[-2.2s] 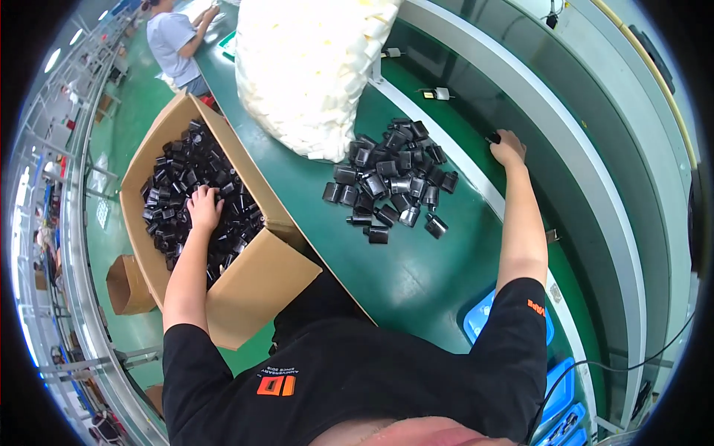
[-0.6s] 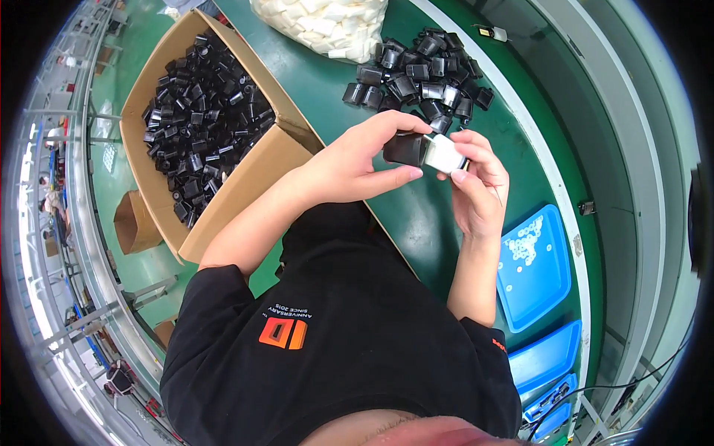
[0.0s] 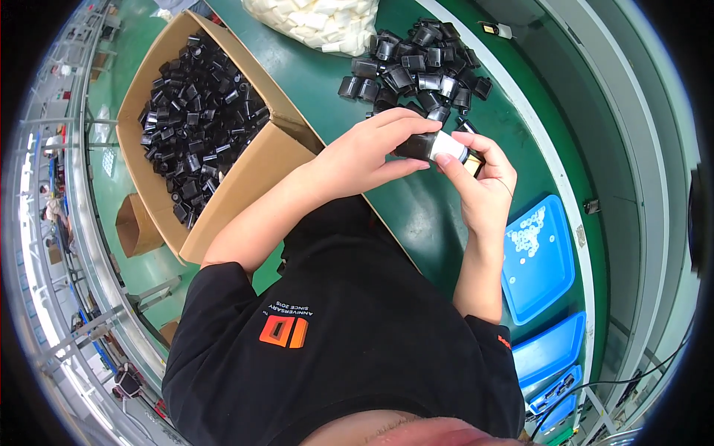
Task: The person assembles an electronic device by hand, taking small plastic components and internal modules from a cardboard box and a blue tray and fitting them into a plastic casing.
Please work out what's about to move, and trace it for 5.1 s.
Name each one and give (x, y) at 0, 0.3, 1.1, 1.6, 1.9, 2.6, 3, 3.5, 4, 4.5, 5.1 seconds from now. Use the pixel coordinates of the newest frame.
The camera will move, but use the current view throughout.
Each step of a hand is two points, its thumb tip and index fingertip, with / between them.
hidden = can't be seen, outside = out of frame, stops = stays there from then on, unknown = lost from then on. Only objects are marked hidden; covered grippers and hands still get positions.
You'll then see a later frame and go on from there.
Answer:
dark translucent plastic casing: (416, 146) (422, 147) (464, 181) (479, 203) (478, 205) (483, 208) (480, 210) (477, 201) (482, 187) (485, 194) (597, 181)
white and gold internal module: (456, 153) (460, 152) hidden hidden hidden hidden hidden hidden (462, 156) (474, 160) hidden
left hand: (420, 169)/(441, 127) (425, 166)/(448, 127) (453, 202)/(482, 162) (473, 219)/(503, 181) (469, 220)/(504, 183) (473, 226)/(509, 186) (473, 226)/(507, 187) (465, 215)/(497, 182) (462, 209)/(482, 124) (463, 213)/(487, 140) (285, 130)/(270, 59)
right hand: (441, 160)/(450, 137) (447, 156)/(457, 135) (474, 176)/(464, 151) (495, 182)/(478, 168) (495, 187)/(472, 168) (500, 188)/(484, 168) (494, 187)/(481, 172) (496, 194)/(484, 160) (483, 211)/(471, 141) (486, 211)/(479, 150) (573, 168)/(586, 156)

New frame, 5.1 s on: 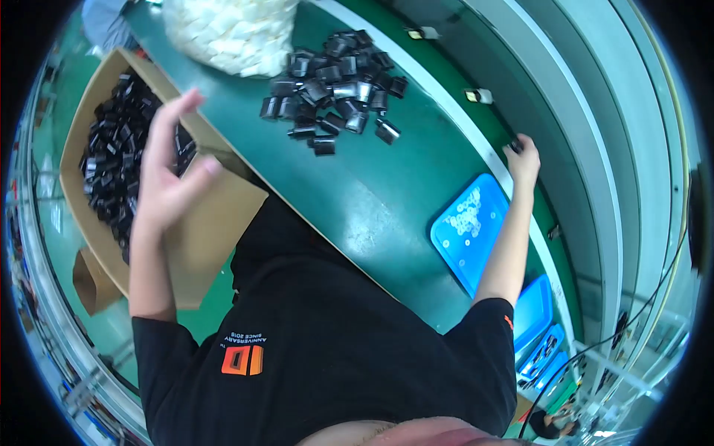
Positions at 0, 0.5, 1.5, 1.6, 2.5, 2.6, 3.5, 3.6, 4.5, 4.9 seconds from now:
dark translucent plastic casing: (517, 146) (516, 203) stops
dark translucent plastic casing: hidden (163, 136) (224, 153) (272, 152) (348, 171) (351, 171) (395, 183) (400, 187) (472, 171) (500, 185)
white and gold internal module: (480, 96) (481, 105) (322, 160) (323, 178) (374, 178) (373, 176) hidden hidden hidden hidden
left hand: (213, 160)/(193, 93) (158, 152)/(157, 134) (218, 163)/(207, 135) (269, 184)/(264, 133) (341, 188)/(356, 145) (343, 190)/(359, 148) (385, 200)/(411, 158) (382, 200)/(411, 163) (194, 114)/(194, 95) (130, 167)/(118, 159)
right hand: (505, 145)/(516, 132) (492, 89)/(507, 105) (379, 168)/(386, 138) (339, 184)/(346, 148) (365, 182)/(372, 158) (363, 183)/(371, 153) (402, 191)/(402, 143) (381, 201)/(393, 141) (510, 152)/(520, 142) (503, 100)/(505, 113)

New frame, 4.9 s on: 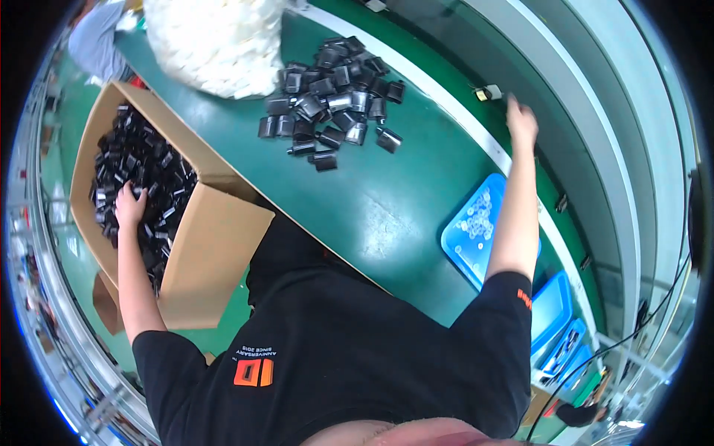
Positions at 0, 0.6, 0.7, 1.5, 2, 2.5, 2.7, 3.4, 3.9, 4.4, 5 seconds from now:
dark translucent plastic casing: hidden (125, 193) (140, 193) (319, 197) (332, 195) (395, 220) (403, 216) (398, 216) (396, 197) (404, 170) hidden
white and gold internal module: (488, 93) (479, 77) (471, 105) (337, 207) (347, 202) hidden hidden hidden (328, 206) (316, 191) hidden
left hand: (139, 194)/(127, 187) (138, 182)/(126, 179) (156, 181)/(135, 169) (322, 214)/(327, 174) (333, 207)/(337, 166) (395, 240)/(404, 192) (402, 238)/(411, 188) (399, 237)/(406, 189) (402, 245)/(372, 135) (389, 218)/(349, 132) (137, 207)/(128, 192)
right hand: (506, 95)/(509, 108) (492, 92)/(497, 78) (493, 118)/(490, 92) (352, 203)/(357, 176) (356, 198)/(360, 170) (414, 199)/(386, 183) (411, 194)/(385, 186) (419, 201)/(382, 165) (405, 229)/(383, 159) (424, 182)/(421, 134) (475, 81)/(485, 81)

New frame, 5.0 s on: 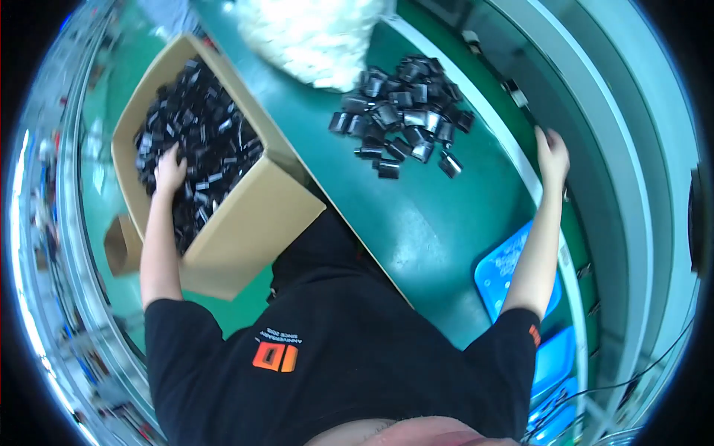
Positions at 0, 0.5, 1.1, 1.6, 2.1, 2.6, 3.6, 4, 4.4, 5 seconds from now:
dark translucent plastic casing: hidden (181, 139) (301, 153) (393, 178) stops
white and gold internal module: (515, 94) (519, 97) (481, 168) (440, 232) (419, 224) (381, 225) (419, 242) (419, 239) (423, 234) (426, 224)
dark translucent plastic casing: hidden hidden hidden hidden (210, 127) (267, 152) (391, 212) (400, 204) stops
left hand: (181, 159)/(175, 141) (189, 144)/(180, 135) (303, 176)/(294, 142) (393, 153)/(395, 129) (217, 132)/(203, 126) (270, 166)/(281, 136) (386, 224)/(415, 193) (395, 217)/(418, 186) (400, 217)/(419, 186) (409, 216)/(430, 180)
right hand: (539, 131)/(546, 132) (525, 108)/(532, 94) (523, 164)/(516, 135) (500, 204)/(502, 179) (470, 214)/(477, 190) (417, 222)/(441, 185) (429, 219)/(451, 190) (433, 210)/(459, 190) (431, 213)/(450, 190) (431, 214)/(436, 188)

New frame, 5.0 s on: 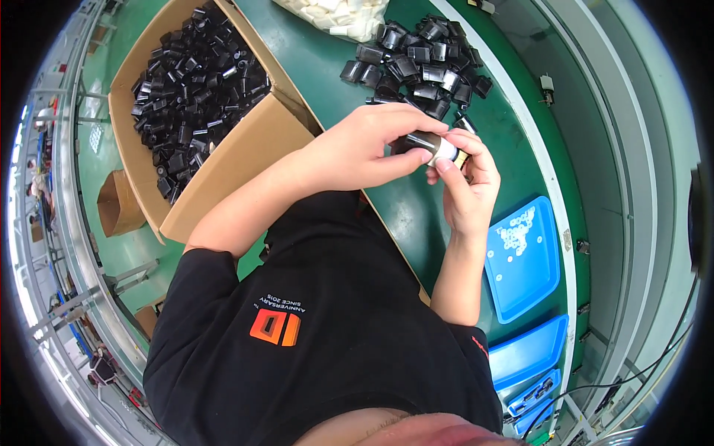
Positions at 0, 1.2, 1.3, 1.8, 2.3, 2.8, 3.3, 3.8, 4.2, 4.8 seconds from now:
white and gold internal module: (450, 154) hidden hidden hidden hidden (464, 139) (470, 137) (475, 146) hidden hidden
dark translucent plastic casing: (417, 145) (474, 197) (473, 196) (477, 194) (471, 180) (473, 174) (475, 168) (489, 175) (575, 119) (554, 131)
white and gold internal module: (547, 88) (547, 88) (547, 88) (547, 88) (547, 88) (547, 88) (547, 88) (547, 88) (547, 88) (583, 164)
left hand: (421, 160)/(446, 124) (460, 217)/(494, 179) (458, 213)/(496, 177) (464, 220)/(500, 175) (452, 200)/(490, 167) (478, 214)/(477, 114) (491, 219)/(475, 106) (486, 213)/(485, 119) (356, 145)/(342, 44) (206, 94)/(207, 74)
right hand: (444, 163)/(450, 137) (482, 179)/(472, 168) (481, 178)/(471, 167) (484, 178)/(477, 166) (493, 187)/(480, 150) (474, 200)/(467, 139) (494, 197)/(472, 137) (490, 200)/(478, 144) (544, 118)/(556, 114) (581, 160)/(590, 160)

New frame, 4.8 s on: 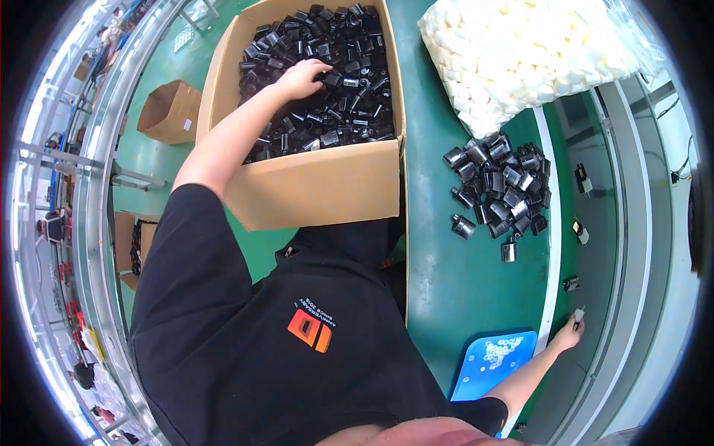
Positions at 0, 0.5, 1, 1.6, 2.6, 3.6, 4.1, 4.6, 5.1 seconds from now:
white and gold internal module: (578, 319) (582, 287) (488, 256) (516, 278) hidden hidden (533, 277) (533, 282) hidden
dark translucent plastic casing: hidden (334, 74) (447, 215) (478, 248) (491, 283) (502, 301) (514, 294) (517, 302) (547, 287)
left hand: (317, 85)/(328, 68) (336, 83)/(337, 65) (433, 223)/(467, 202) (463, 256)/(500, 241) (475, 299)/(515, 281) (489, 311)/(530, 295) (493, 323)/(533, 251) (498, 328)/(523, 264) (468, 289)/(504, 203)
right hand: (577, 313)/(583, 316) (544, 300)/(556, 286) (467, 257)/(487, 240) (490, 265)/(504, 255) (499, 287)/(507, 267) (517, 302)/(517, 259) (502, 317)/(520, 263) (513, 325)/(523, 273) (533, 301)/(556, 286)

